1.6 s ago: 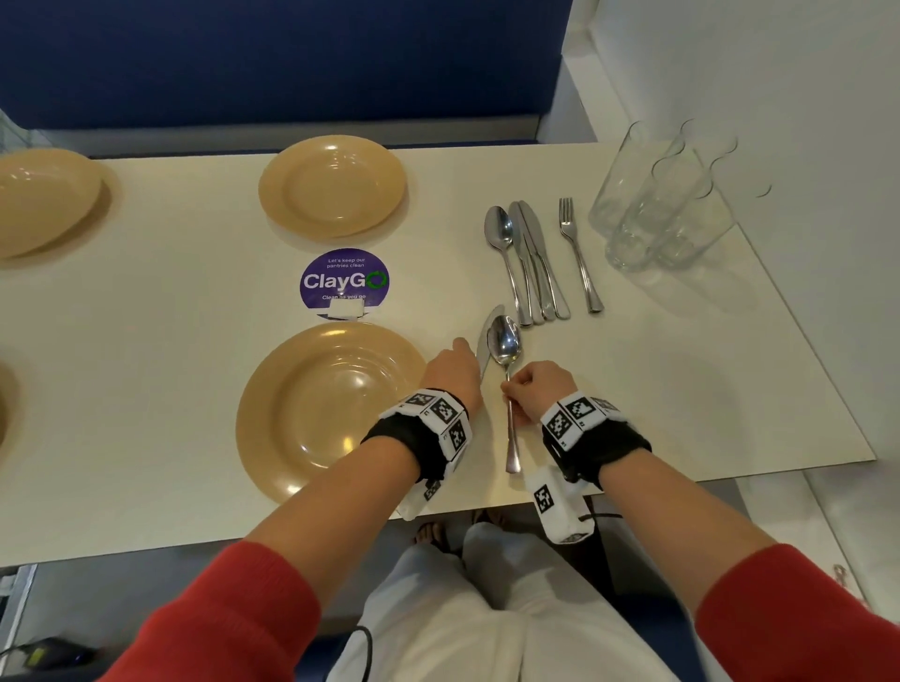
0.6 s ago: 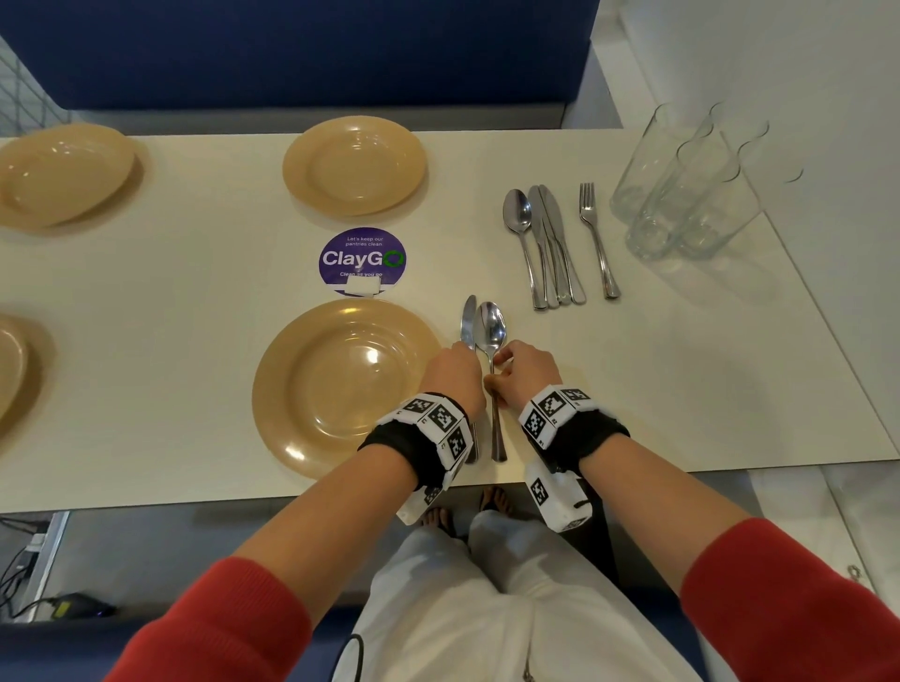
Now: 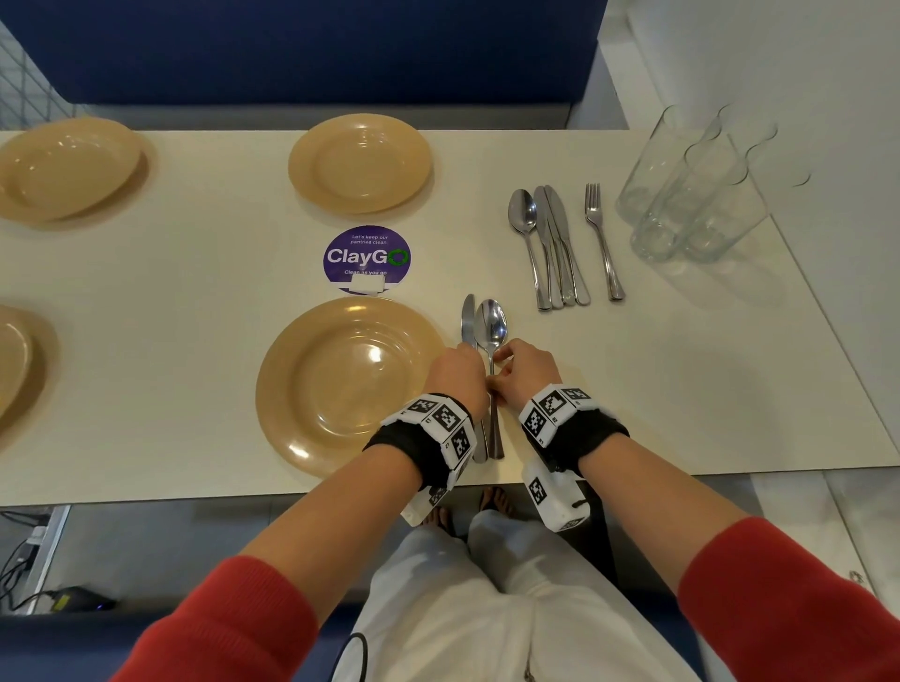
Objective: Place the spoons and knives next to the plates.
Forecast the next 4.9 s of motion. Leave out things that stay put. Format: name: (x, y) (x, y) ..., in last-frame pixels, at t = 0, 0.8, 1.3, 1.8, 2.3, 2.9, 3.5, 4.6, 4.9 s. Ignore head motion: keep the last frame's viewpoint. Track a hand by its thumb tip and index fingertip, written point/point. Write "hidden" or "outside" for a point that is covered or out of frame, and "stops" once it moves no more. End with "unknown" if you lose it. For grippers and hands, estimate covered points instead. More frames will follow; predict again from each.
silver spoon: (532, 249) (532, 249) (532, 249) (526, 244) (410, 211) (118, 339) (110, 364) (65, 383) (57, 382)
silver table knife: (568, 246) (568, 246) (568, 246) (567, 236) (496, 166) (164, 316) (140, 350) (89, 381) (82, 381)
left hand: (473, 376)/(468, 356) (488, 350)/(474, 314) (537, 253)/(529, 256) (537, 243)/(524, 260) (420, 215)/(414, 225) (143, 338)/(121, 349) (126, 365)/(118, 377) (77, 385)/(76, 362) (68, 382)/(73, 364)
right hand: (487, 380)/(494, 362) (500, 355)/(508, 343) (578, 253)/(576, 252) (567, 256)/(582, 256) (492, 189)/(496, 198) (166, 336)/(184, 326) (136, 373)/(172, 354) (97, 392)/(131, 364) (100, 394)/(128, 367)

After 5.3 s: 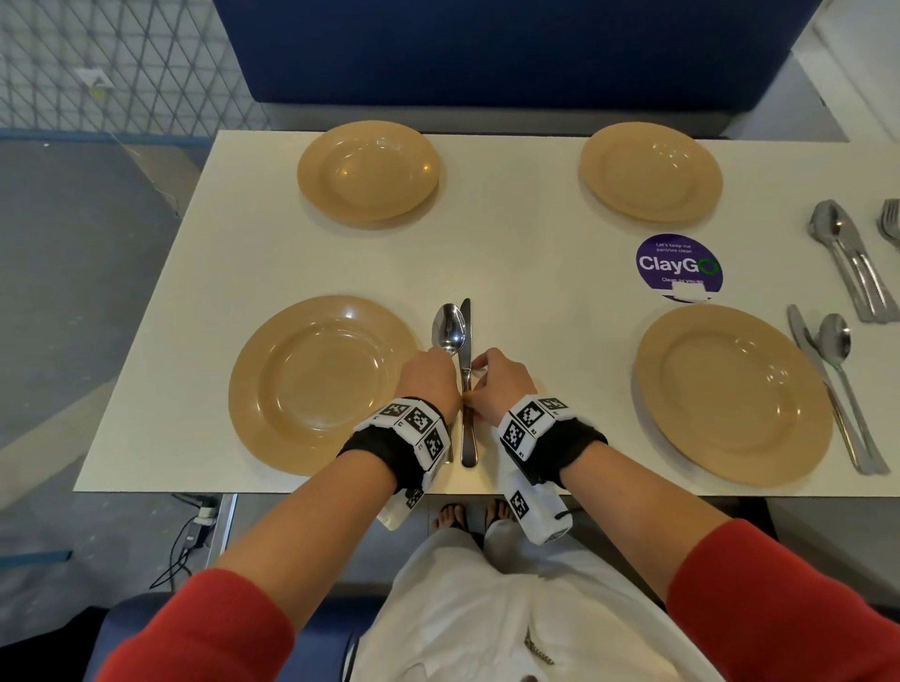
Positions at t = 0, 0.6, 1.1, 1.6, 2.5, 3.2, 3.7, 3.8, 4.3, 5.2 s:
silver spoon: (449, 380) (447, 384) (445, 384) (448, 450) (444, 385) stops
silver table knife: (467, 381) (464, 382) (465, 384) (465, 452) (465, 383) stops
left hand: (446, 378)/(441, 366) (445, 389)/(438, 372) (449, 379)/(436, 362) (520, 309)/(510, 298) (438, 374)/(433, 368) (449, 377)/(433, 367) (444, 382)/(435, 371) (445, 383)/(434, 370) (450, 357)/(439, 342) (876, 268)/(875, 271)
right hand: (465, 397)/(473, 368) (465, 394)/(470, 368) (465, 389)/(474, 365) (586, 316)/(583, 302) (459, 387)/(474, 368) (459, 387)/(469, 370) (463, 389)/(472, 368) (464, 387)/(472, 367) (472, 384)/(479, 364) outside

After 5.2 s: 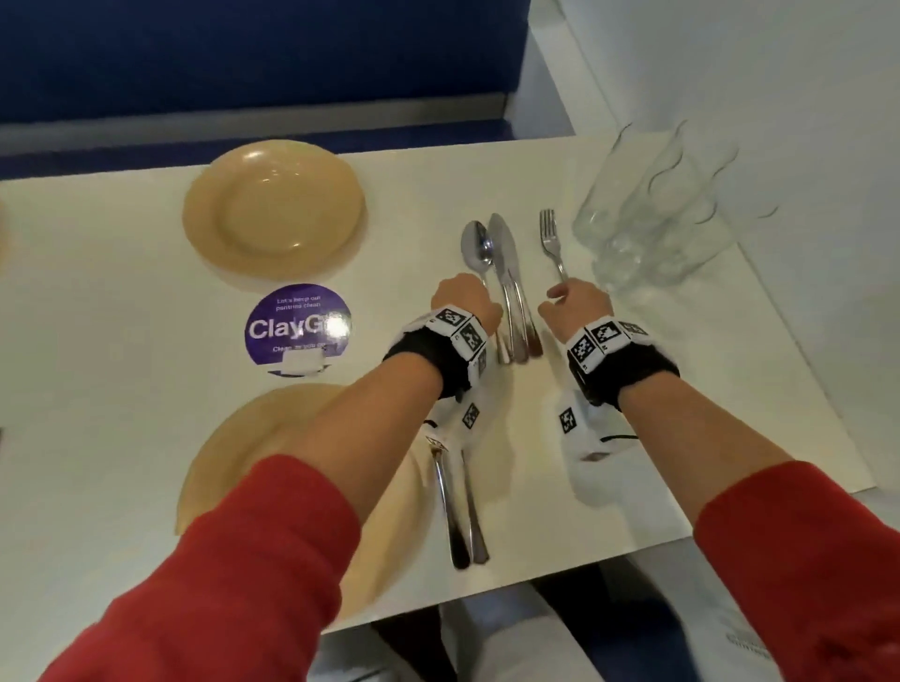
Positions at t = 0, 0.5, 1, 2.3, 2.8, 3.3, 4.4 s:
silver spoon: (487, 288) (490, 285) (472, 277) outside outside outside (71, 271)
silver table knife: (519, 285) (518, 282) (536, 254) (36, 257) (35, 259) (127, 236) (118, 235)
left hand: (497, 305)/(483, 315) (491, 300)/(484, 304) (475, 291)/(475, 305) outside outside outside (46, 235)/(49, 238)
right hand: (545, 303)/(551, 294) (521, 304)/(539, 321) (536, 279)/(542, 292) outside (61, 272)/(85, 274) (119, 253)/(145, 250) (116, 234)/(138, 226)

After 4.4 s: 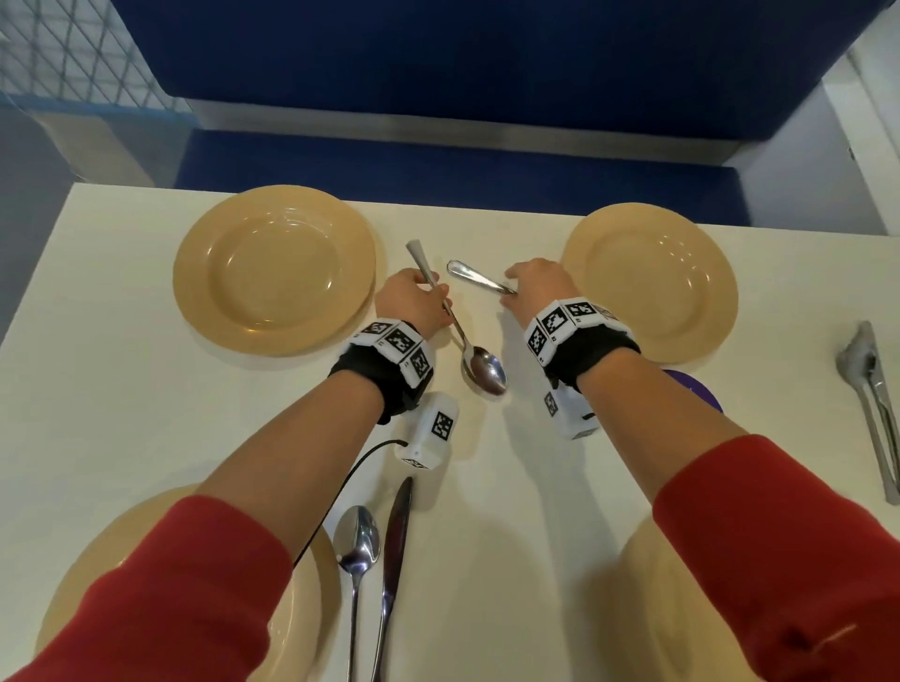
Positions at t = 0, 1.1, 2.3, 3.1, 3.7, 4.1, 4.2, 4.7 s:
silver spoon: (453, 318) (485, 287) (502, 296) stops
silver table knife: (503, 290) (514, 295) (521, 305) stops
silver spoon: (869, 415) (869, 415) (869, 415) (869, 415) (869, 415) (867, 401) (866, 399) (863, 387)
silver table knife: (885, 408) (885, 408) (885, 408) (885, 408) (885, 408) (890, 405) (894, 405) outside
left hand: (441, 279)/(436, 279) (492, 278)/(478, 250) (504, 277)/(490, 256) (526, 263)/(518, 230) outside/(892, 441) (884, 413)/(873, 415) (874, 409)/(876, 411) (886, 386)/(865, 394)
right hand: (504, 289)/(510, 278) (508, 270)/(512, 253) (530, 279)/(522, 262) (568, 261)/(574, 235) outside (895, 435)/outside (886, 432)/outside outside

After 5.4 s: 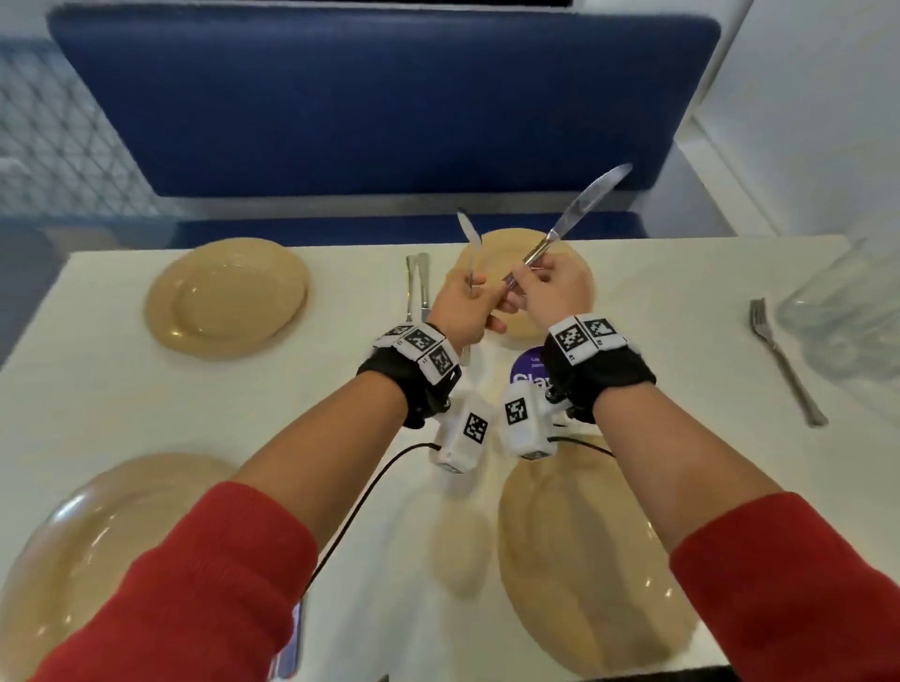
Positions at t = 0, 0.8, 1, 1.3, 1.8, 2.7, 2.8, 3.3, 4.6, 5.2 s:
silver spoon: (470, 274) (194, 316) (107, 296) (47, 317) (27, 328) outside outside (56, 343) (116, 311) (118, 312)
silver table knife: (560, 229) (285, 343) (236, 322) (123, 336) (94, 326) (100, 322) (100, 321) (103, 319) (132, 323) (127, 320)
left hand: (505, 281)/(489, 283) (219, 307)/(221, 321) (94, 301)/(131, 307) (28, 323)/(68, 320) (15, 346)/(40, 335) outside outside (38, 317)/(52, 314) (119, 304)/(124, 288) (115, 302)/(121, 287)
right hand: (522, 262)/(526, 261) (292, 350)/(298, 345) (235, 338)/(246, 331) (106, 331)/(127, 330) (116, 328)/(102, 336) (1, 281)/(16, 283) outside/(8, 287) (114, 318)/(125, 318) (130, 296)/(141, 297) (120, 296)/(139, 289)

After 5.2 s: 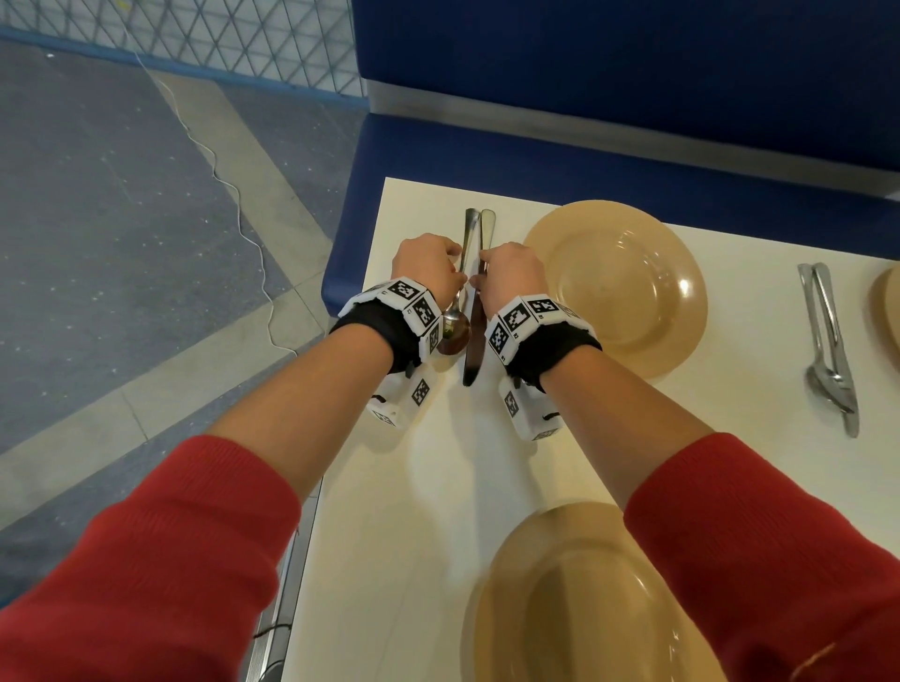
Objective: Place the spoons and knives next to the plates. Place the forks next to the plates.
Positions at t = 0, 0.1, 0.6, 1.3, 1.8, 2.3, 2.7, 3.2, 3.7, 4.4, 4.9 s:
bunch of silver forks: hidden hidden hidden outside outside outside outside outside (868, 419) (795, 543) (795, 559)
single silver fork: hidden hidden hidden hidden hidden hidden hidden outside outside (898, 670) outside
left hand: (464, 269)/(456, 244) (462, 271)/(457, 247) (460, 270)/(458, 247) (812, 307)/(790, 255) outside outside outside outside outside (891, 621)/(871, 590) (890, 642)/(865, 607)
right hand: (478, 265)/(485, 252) (479, 265)/(484, 253) (484, 267)/(484, 263) (842, 289)/(864, 251) outside outside outside outside outside outside outside

